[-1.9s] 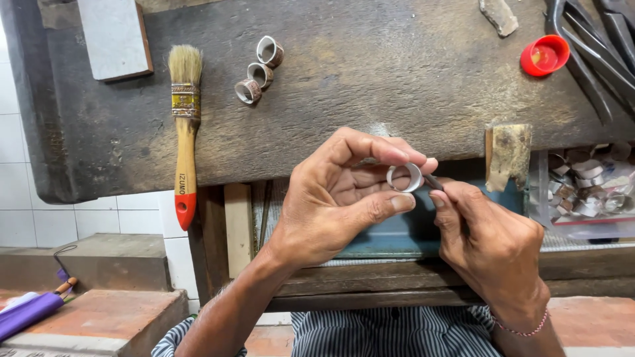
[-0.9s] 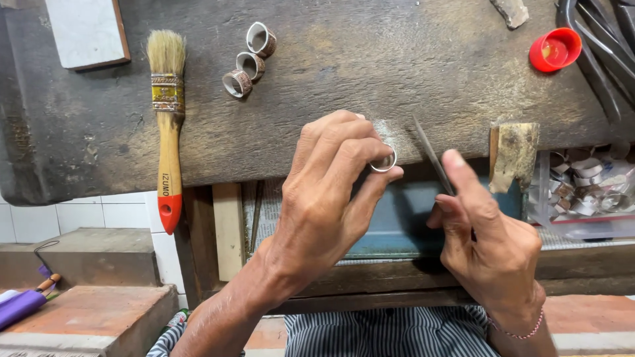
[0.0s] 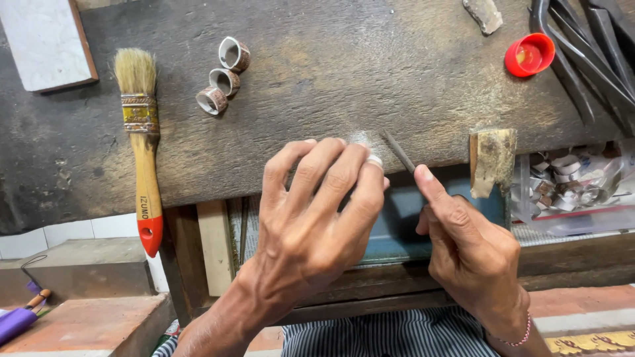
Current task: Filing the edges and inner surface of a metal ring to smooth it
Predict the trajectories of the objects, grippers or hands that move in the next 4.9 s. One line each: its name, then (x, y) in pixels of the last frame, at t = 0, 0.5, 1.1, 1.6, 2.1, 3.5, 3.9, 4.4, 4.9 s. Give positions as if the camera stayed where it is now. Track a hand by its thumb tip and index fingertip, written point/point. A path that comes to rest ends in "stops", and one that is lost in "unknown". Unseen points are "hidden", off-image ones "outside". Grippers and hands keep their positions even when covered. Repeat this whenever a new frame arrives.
plain silver ring: (373, 163) (368, 165) (369, 163) (372, 158) (371, 157) (367, 150) stops
slim metal file: (406, 161) (406, 163) (391, 171) (382, 160) (389, 165) (387, 161) (382, 152) (370, 137) (368, 138)
left hand: (379, 180)/(374, 171) (388, 186)/(355, 151) (378, 178)/(357, 153) (384, 172)/(360, 151) (384, 169)/(359, 148) (377, 161)/(356, 146) stops
right hand: (433, 209)/(427, 174) (432, 213)/(426, 175) (424, 225)/(412, 192) (424, 211)/(404, 175) (440, 210)/(414, 179) (439, 206)/(412, 175) (430, 198)/(403, 167) (418, 180)/(396, 148) (421, 188)/(395, 151)

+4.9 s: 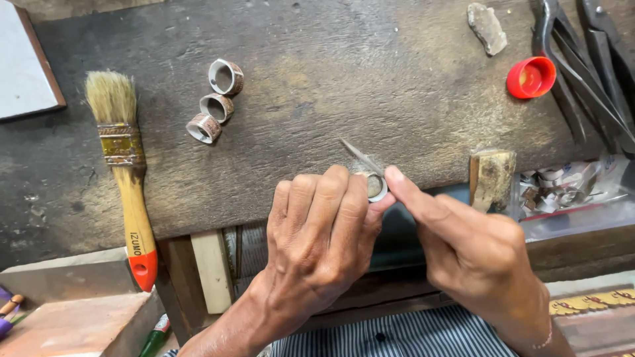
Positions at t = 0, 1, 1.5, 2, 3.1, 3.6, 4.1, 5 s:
slim metal file: (369, 164) (369, 162) (370, 165) (386, 175) (389, 179) (392, 179) (395, 192) (387, 192)
left hand: (384, 202)/(362, 183) (390, 197)/(367, 181) (389, 199)/(365, 183) (391, 199)/(366, 181) (380, 214)/(366, 185) (384, 207)/(369, 182) (396, 208)/(365, 182) (394, 215)/(365, 189)
right hand: (423, 213)/(398, 179) (423, 208)/(401, 176) (426, 209)/(401, 178) (444, 216)/(416, 190) (424, 221)/(411, 191) (426, 228)/(415, 197) (436, 238)/(421, 207) (434, 239)/(415, 208)

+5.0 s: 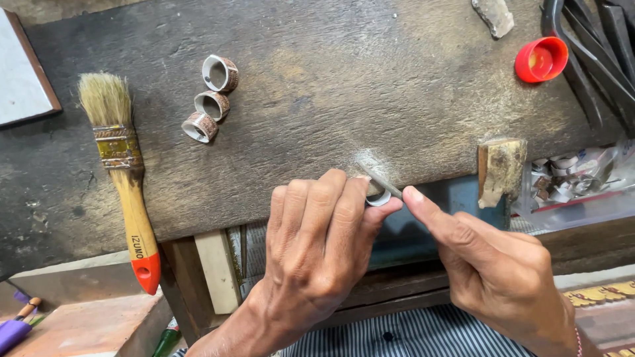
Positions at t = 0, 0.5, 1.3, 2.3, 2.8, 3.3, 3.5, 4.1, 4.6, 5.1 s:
slim metal file: (387, 184) (372, 172) (386, 182) (364, 164) (382, 166) (393, 184) (371, 165) (387, 183) (370, 165) (404, 164)
right hand: (437, 232)/(416, 199) (432, 217)/(400, 184) (439, 223)/(418, 189) (420, 209)/(394, 175) (442, 214)/(418, 179) (450, 226)/(427, 193) (424, 215)/(402, 180) (442, 221)/(415, 195) (429, 215)/(402, 182) (446, 212)/(434, 181)

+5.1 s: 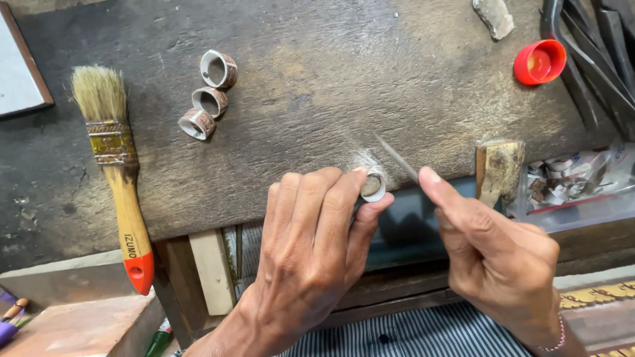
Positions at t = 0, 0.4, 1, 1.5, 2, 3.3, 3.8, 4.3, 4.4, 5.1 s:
slim metal file: (404, 165) (386, 181) (365, 164) (359, 156) (358, 154) (376, 166) (379, 161) (383, 168) (386, 190) (361, 152)
left hand: (385, 202)/(363, 177) (386, 202)/(360, 178) (383, 202)/(361, 183) (380, 204)/(360, 183) (379, 207)/(361, 185) (384, 199)/(359, 180) (383, 202)/(362, 184) (380, 202)/(360, 189) (380, 205)/(359, 190) (381, 198)/(361, 195)
right hand: (445, 213)/(434, 182) (439, 221)/(415, 194) (420, 210)/(393, 178) (413, 205)/(388, 170) (413, 205)/(390, 169) (433, 215)/(409, 183) (436, 212)/(409, 177) (440, 221)/(412, 187) (438, 237)/(416, 207) (416, 202)/(392, 168)

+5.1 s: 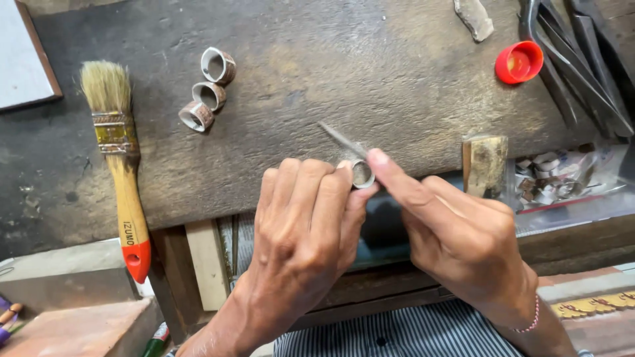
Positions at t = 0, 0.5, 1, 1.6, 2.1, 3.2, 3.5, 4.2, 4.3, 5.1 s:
plain silver ring: (362, 175) (362, 175) (365, 173) (366, 172) (402, 214) (414, 226) (401, 224) (399, 222) (398, 221) (386, 211)
slim metal file: (351, 146) (369, 154) (382, 171) (361, 151) (416, 198) (415, 218) (420, 213) (413, 200) (412, 198) (384, 167)
left hand: (369, 184)/(350, 183) (369, 184)/(350, 180) (372, 181)/(352, 181) (372, 181)/(352, 179) (404, 243)/(388, 213) (412, 263)/(417, 213) (408, 261)/(401, 220) (407, 257)/(403, 194) (407, 253)/(408, 203) (395, 240)/(389, 193)
right hand: (404, 192)/(380, 160) (420, 207)/(400, 175) (434, 216)/(410, 189) (414, 202)/(389, 166) (418, 217)/(410, 197) (428, 236)/(425, 219) (430, 232)/(427, 211) (425, 217)/(427, 196) (426, 217)/(429, 196) (411, 204)/(411, 171)

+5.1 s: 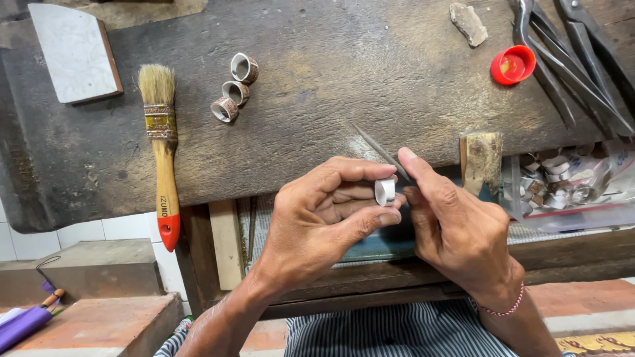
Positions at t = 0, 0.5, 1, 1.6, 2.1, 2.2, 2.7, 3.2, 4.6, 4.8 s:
plain silver ring: (385, 192) (386, 190) (378, 179) (374, 178) (376, 181) (376, 181) (377, 183) (374, 185) (364, 164) (364, 165)
slim metal file: (388, 158) (378, 155) (367, 148) (364, 150) (362, 150) (365, 150) (366, 150) (367, 152) (405, 173) (391, 183)
left hand: (392, 220)/(389, 176) (392, 219)/(390, 174) (386, 213)/(385, 161) (382, 202)/(376, 160) (383, 204)/(380, 164) (383, 204)/(381, 164) (384, 207)/(381, 164) (385, 206)/(376, 169) (367, 180)/(352, 154) (368, 178)/(354, 161)
right hand: (412, 193)/(412, 161) (409, 197)/(410, 161) (410, 197)/(400, 162) (409, 193)/(394, 163) (408, 197)/(396, 165) (408, 197)/(396, 164) (408, 195)/(395, 164) (402, 196)/(393, 164) (431, 215)/(424, 183) (425, 225)/(413, 195)

